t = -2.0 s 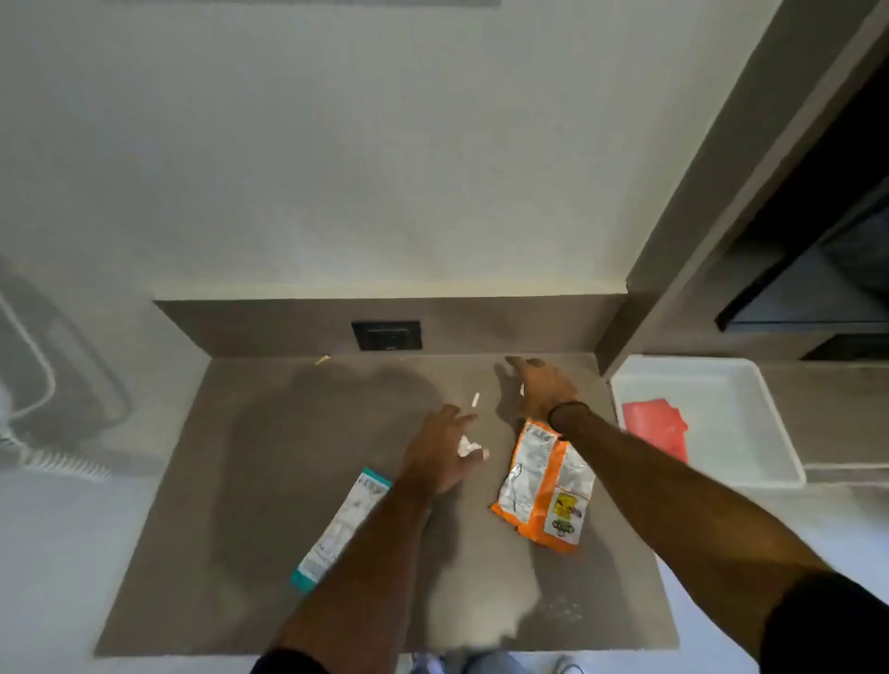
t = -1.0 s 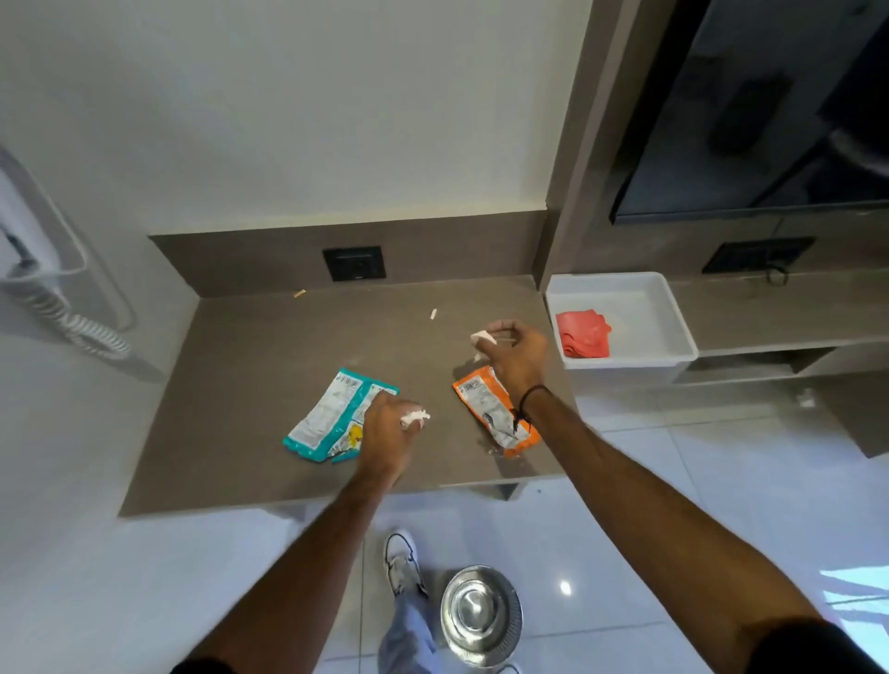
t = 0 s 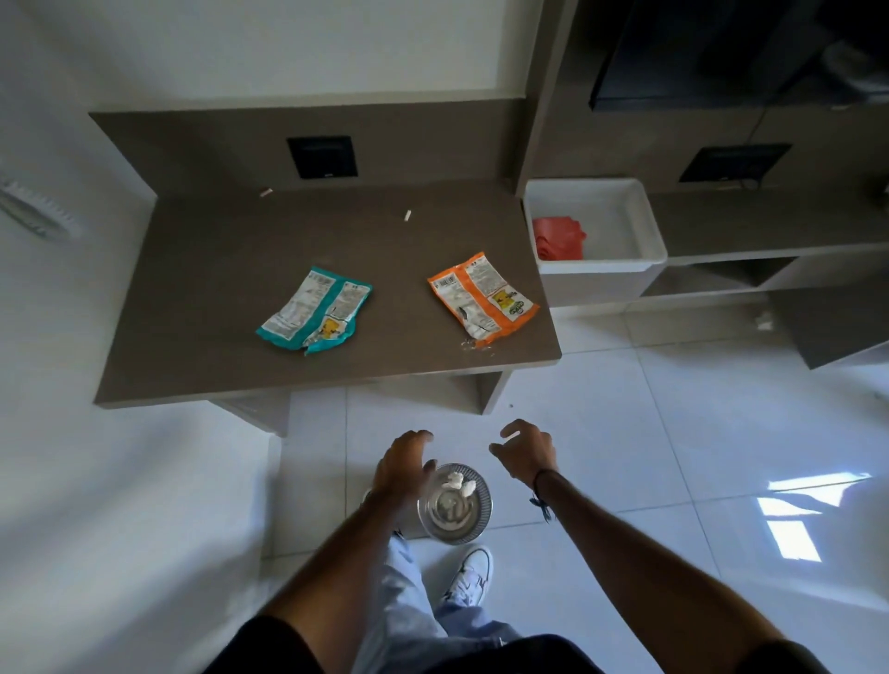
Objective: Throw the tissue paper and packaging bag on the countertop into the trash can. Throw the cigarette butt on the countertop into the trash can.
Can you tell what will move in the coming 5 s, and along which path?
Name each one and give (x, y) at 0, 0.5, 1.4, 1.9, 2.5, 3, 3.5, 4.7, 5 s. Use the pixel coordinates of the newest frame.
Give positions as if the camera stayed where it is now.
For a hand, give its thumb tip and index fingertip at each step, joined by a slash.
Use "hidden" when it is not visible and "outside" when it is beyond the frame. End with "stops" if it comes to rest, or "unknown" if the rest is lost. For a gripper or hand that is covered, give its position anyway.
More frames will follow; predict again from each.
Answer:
teal snack bag: (315, 311) (316, 305) (360, 343) (416, 409) (448, 472) (465, 520) stops
orange snack bag: (482, 299) (474, 300) (405, 319) (447, 366) (454, 488) (447, 499) stops
orange-tipped cigarette butt: (265, 192) (265, 192) (265, 192) (265, 192) (265, 192) (265, 192) (265, 192) (341, 272) (422, 331)
white cigarette butt: (407, 215) (407, 215) (407, 215) (407, 215) (407, 215) (407, 215) (407, 215) (400, 252) (429, 328)
left hand: (435, 460)/(430, 435) (343, 324)/(331, 310) (358, 293)/(359, 289) (366, 337)/(360, 324) (376, 355)/(358, 325) (378, 355)/(361, 324) (334, 296)/(321, 279) (340, 281)/(349, 275) (424, 334)/(425, 327)
right hand: (493, 445)/(499, 440) (480, 300)/(490, 283) (398, 283)/(403, 291) (456, 359)/(454, 350) (464, 482)/(472, 481) (462, 447)/(459, 446) (387, 276)/(401, 256) (403, 257)/(404, 264) (436, 340)/(433, 334)

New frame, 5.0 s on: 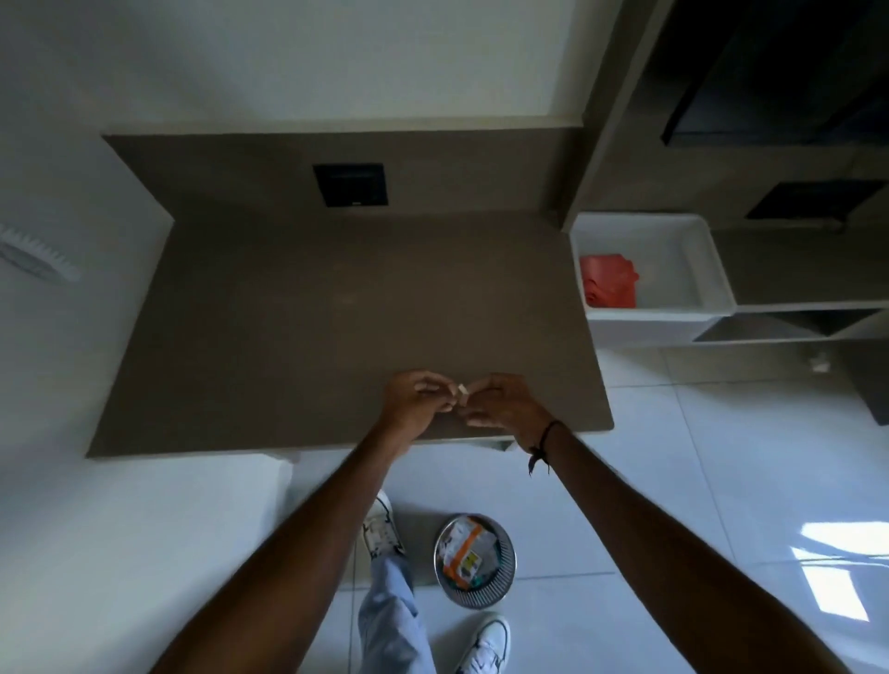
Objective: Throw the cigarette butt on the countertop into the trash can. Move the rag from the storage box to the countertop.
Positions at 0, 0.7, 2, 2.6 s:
white cigarette butt: (463, 391) (526, 560) hidden hidden
red rag: (608, 281) (608, 281) (610, 282) (594, 270)
left hand: (456, 396)/(458, 390) (453, 421)/(442, 381) (598, 268)/(599, 239) (592, 250)/(602, 242)
right hand: (469, 404)/(468, 399) (526, 576)/(517, 562) (624, 277)/(639, 271) (615, 247)/(609, 244)

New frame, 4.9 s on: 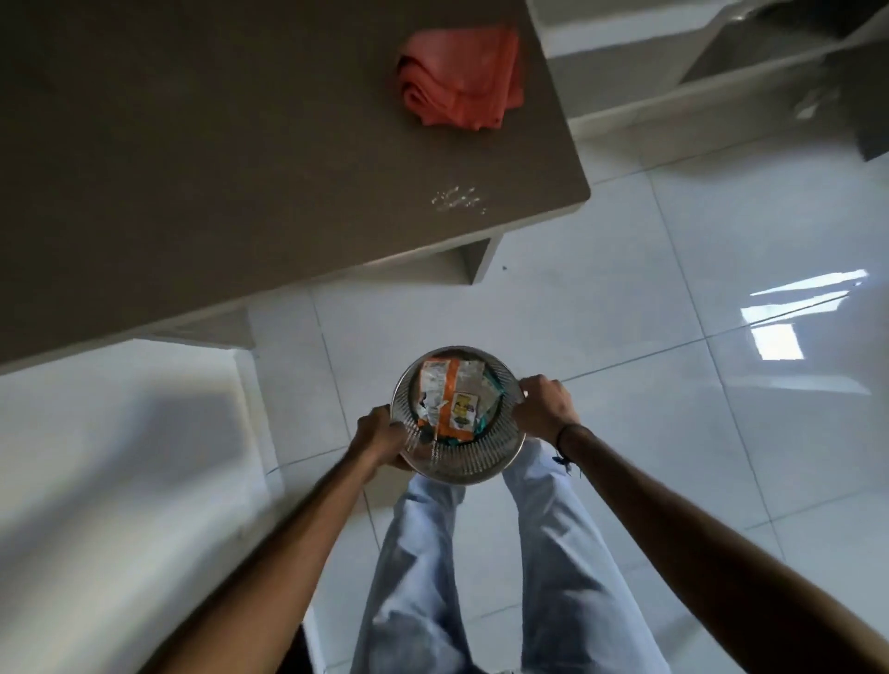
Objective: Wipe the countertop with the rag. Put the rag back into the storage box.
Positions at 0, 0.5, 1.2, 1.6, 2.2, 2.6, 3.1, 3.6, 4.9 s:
red rag: (461, 78) (461, 78) (471, 112) (419, 251) (438, 212) (411, 158) (433, 156) (433, 156) (454, 96)
round metal mesh trash can: (457, 414) (421, 376) (448, 337) (454, 326) (451, 318) (455, 325) (442, 353) (428, 384) (455, 285)
left hand: (403, 429)/(411, 428) (359, 400)/(358, 409) (394, 363)/(394, 375) (415, 340)/(410, 353) (413, 338)/(404, 349) (416, 349)/(406, 361) (398, 398)/(401, 400) (420, 410)/(408, 410) (430, 104)/(430, 90)
right hand: (520, 402)/(513, 401) (493, 185)/(494, 107) (504, 129)/(493, 99) (452, 261)/(420, 229) (437, 219)/(442, 211) (430, 117)/(441, 142) (501, 344)/(491, 329) (467, 369)/(459, 362) (453, 87)/(476, 76)

